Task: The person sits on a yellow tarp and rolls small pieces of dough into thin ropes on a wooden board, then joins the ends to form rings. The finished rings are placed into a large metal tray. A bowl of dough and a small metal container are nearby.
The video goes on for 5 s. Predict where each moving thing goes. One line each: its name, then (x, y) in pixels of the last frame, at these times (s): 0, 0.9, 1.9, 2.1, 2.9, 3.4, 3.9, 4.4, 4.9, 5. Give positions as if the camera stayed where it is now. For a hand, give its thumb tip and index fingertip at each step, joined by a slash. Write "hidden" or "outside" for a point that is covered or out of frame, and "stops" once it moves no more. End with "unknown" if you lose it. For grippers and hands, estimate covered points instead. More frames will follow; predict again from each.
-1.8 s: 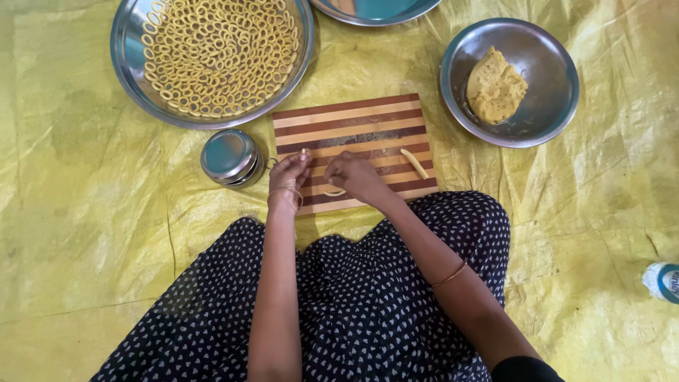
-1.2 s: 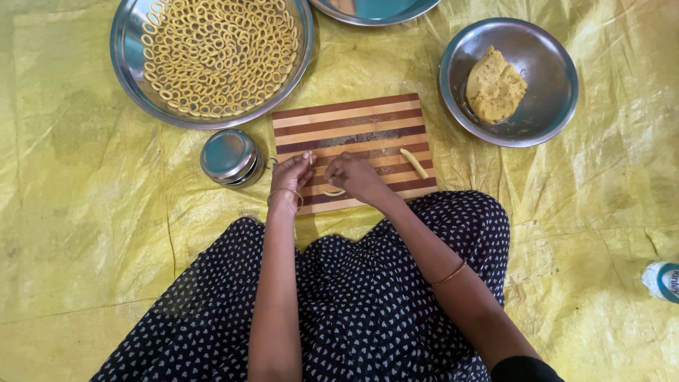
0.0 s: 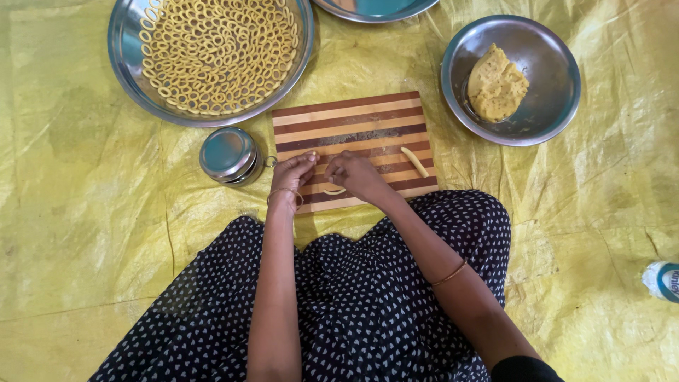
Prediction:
thin dough rope: (334, 192) (334, 192) (334, 192) (334, 192) (334, 192) (334, 192) (348, 181) (359, 171) (338, 195) (340, 196)
left hand: (315, 157)/(317, 156) (206, 124)/(208, 122) (211, 129)/(213, 127) (210, 126)/(212, 125) (212, 128)/(216, 123) (250, 138)/(251, 123) (363, 185)/(338, 154) (355, 153)/(329, 123) (302, 160)/(278, 145) (307, 161)/(298, 149)
right hand: (331, 180)/(330, 176) (334, 174)/(329, 170) (332, 172)/(330, 169) (331, 173)/(329, 170) (332, 173)/(329, 170) (340, 160)/(339, 152) (353, 144)/(353, 137) (360, 138)/(357, 131) (355, 196)/(350, 184) (360, 192)/(354, 186)

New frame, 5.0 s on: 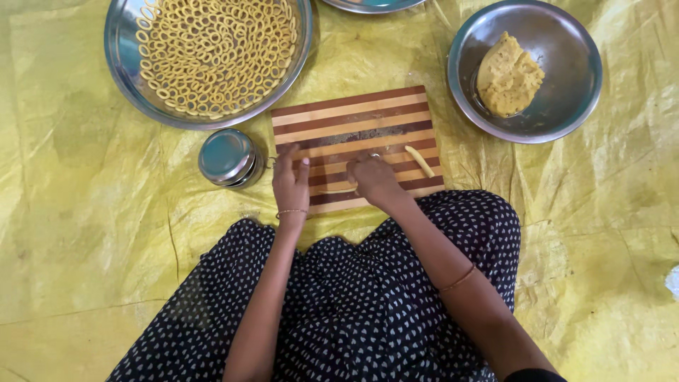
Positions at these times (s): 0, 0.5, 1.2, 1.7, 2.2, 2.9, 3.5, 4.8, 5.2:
thin dough rope: (342, 191) (347, 175) (341, 162) (342, 165) (343, 165) (349, 165) hidden hidden hidden
small dough ring: hidden hidden hidden hidden hidden (337, 166) (321, 163) stops
left hand: (305, 157)/(296, 144) (339, 173)/(351, 173) (334, 173)/(338, 172) (340, 172)/(341, 166) (340, 172)/(343, 163) (332, 170)/(332, 162) (317, 161)/(319, 158) stops
right hand: (362, 187)/(355, 181) (355, 168)/(348, 158) (360, 162)/(355, 157) (351, 172)/(349, 160) (350, 168)/(352, 159) (351, 169)/(351, 158) (346, 185)/(339, 181) stops

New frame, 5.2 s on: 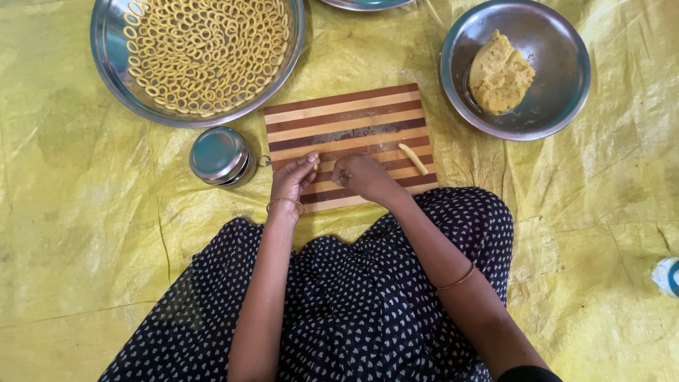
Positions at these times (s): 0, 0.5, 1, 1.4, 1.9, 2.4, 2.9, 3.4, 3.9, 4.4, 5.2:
thin dough rope: hidden hidden hidden (347, 185) (347, 185) (347, 185) (347, 185) (348, 184) (350, 183) (352, 181) (330, 163)
small dough ring: (317, 161) (314, 158) (315, 160) (236, 123) hidden hidden hidden hidden hidden hidden hidden
left hand: (314, 158)/(317, 157) (314, 162)/(316, 159) (316, 164)/(316, 157) (233, 130)/(231, 121) (187, 123)/(190, 121) (186, 126)/(190, 118) (330, 186)/(330, 169) (344, 149)/(311, 126) (398, 180)/(369, 151) (354, 146)/(323, 118) (333, 129)/(300, 104)
right hand: (341, 182)/(337, 180) (341, 183)/(336, 179) (342, 184)/(337, 181) (340, 176)/(339, 174) (342, 174)/(339, 170) (343, 172)/(339, 169) (371, 141)/(371, 134) (376, 132)/(375, 126) stops

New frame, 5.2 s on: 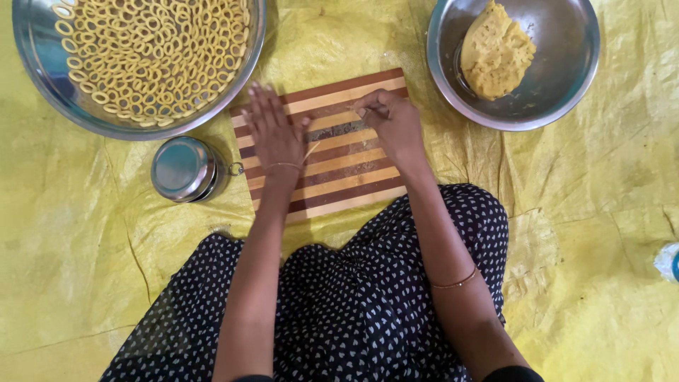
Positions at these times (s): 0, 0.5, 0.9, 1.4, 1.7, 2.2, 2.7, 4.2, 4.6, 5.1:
thin dough rope: (312, 150) (310, 151) (308, 152) (342, 172) (314, 187) (328, 186) (325, 174) (340, 164) stops
left hand: (312, 110)/(271, 81) (375, 167)/(348, 127) (325, 109)/(303, 67) (344, 151)/(314, 112) (221, 160)/(202, 137) (304, 157)/(312, 149) (315, 166)/(330, 167) (452, 302)/(445, 286) (419, 299)/(408, 296) (438, 302)/(438, 284)
right hand: (362, 113)/(358, 106) (364, 117)/(360, 109) (361, 115)/(357, 107) (363, 126)/(358, 114) (326, 179)/(320, 173) (341, 176)/(339, 173) (329, 168)/(326, 161) (349, 155)/(341, 142) stops

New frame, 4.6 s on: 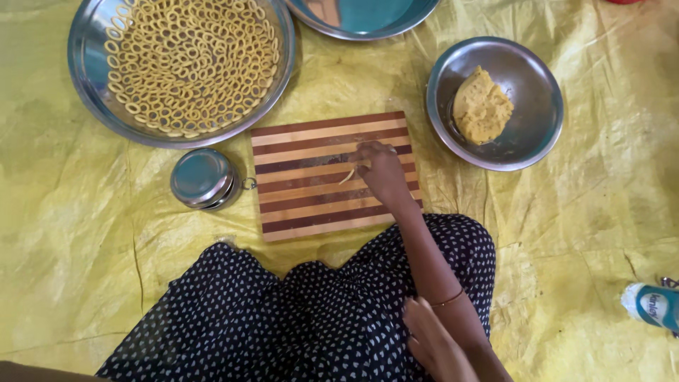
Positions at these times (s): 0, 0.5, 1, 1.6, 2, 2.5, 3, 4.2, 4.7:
thin dough rope: (348, 176) (345, 175) (347, 172) (346, 172) (310, 184) hidden hidden (316, 200) (311, 201)
left hand: (411, 311)/(402, 303) (431, 304)/(431, 286) (334, 223)/(334, 220) (322, 181)/(327, 176) (286, 197)/(292, 176) (334, 149)/(312, 114) (338, 175)/(313, 144) (281, 157)/(236, 136) (303, 181)/(309, 177)
right hand: (357, 168)/(353, 157) (358, 167)/(352, 156) (363, 158)/(358, 148) (362, 157)/(359, 145) (361, 155)/(358, 145) (360, 153)/(355, 144) (357, 155)/(355, 147) (337, 189)/(330, 178) (327, 198)/(325, 196)

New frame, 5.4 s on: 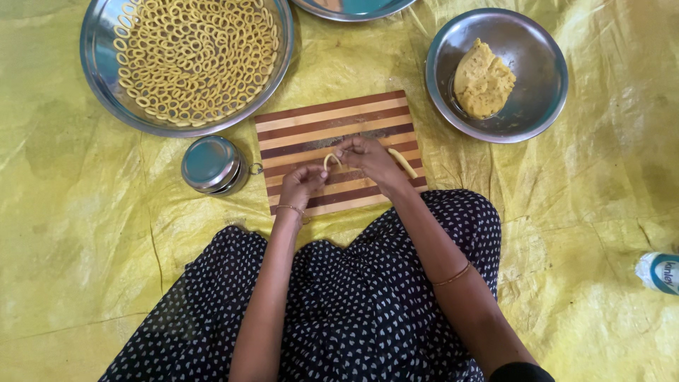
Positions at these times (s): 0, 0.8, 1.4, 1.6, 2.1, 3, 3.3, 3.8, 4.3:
thin dough rope: (330, 158) (323, 162) (320, 155) (318, 162) (322, 163) (326, 166) (319, 163) stops
left hand: (326, 174)/(327, 171) (320, 161)/(318, 153) (314, 159)/(312, 153) (313, 161)/(312, 158) (322, 166)/(320, 162) (323, 174)/(324, 165) (315, 164)/(318, 166) (316, 162)/(320, 164) (318, 169)/(320, 164)
right hand: (340, 157)/(336, 154) (333, 176)/(325, 162) (329, 173)/(326, 168) (332, 173)/(326, 166) (328, 176)/(325, 170) (333, 170)/(332, 160) (341, 155)/(340, 146) (340, 158)/(339, 150) (335, 161)/(333, 154)

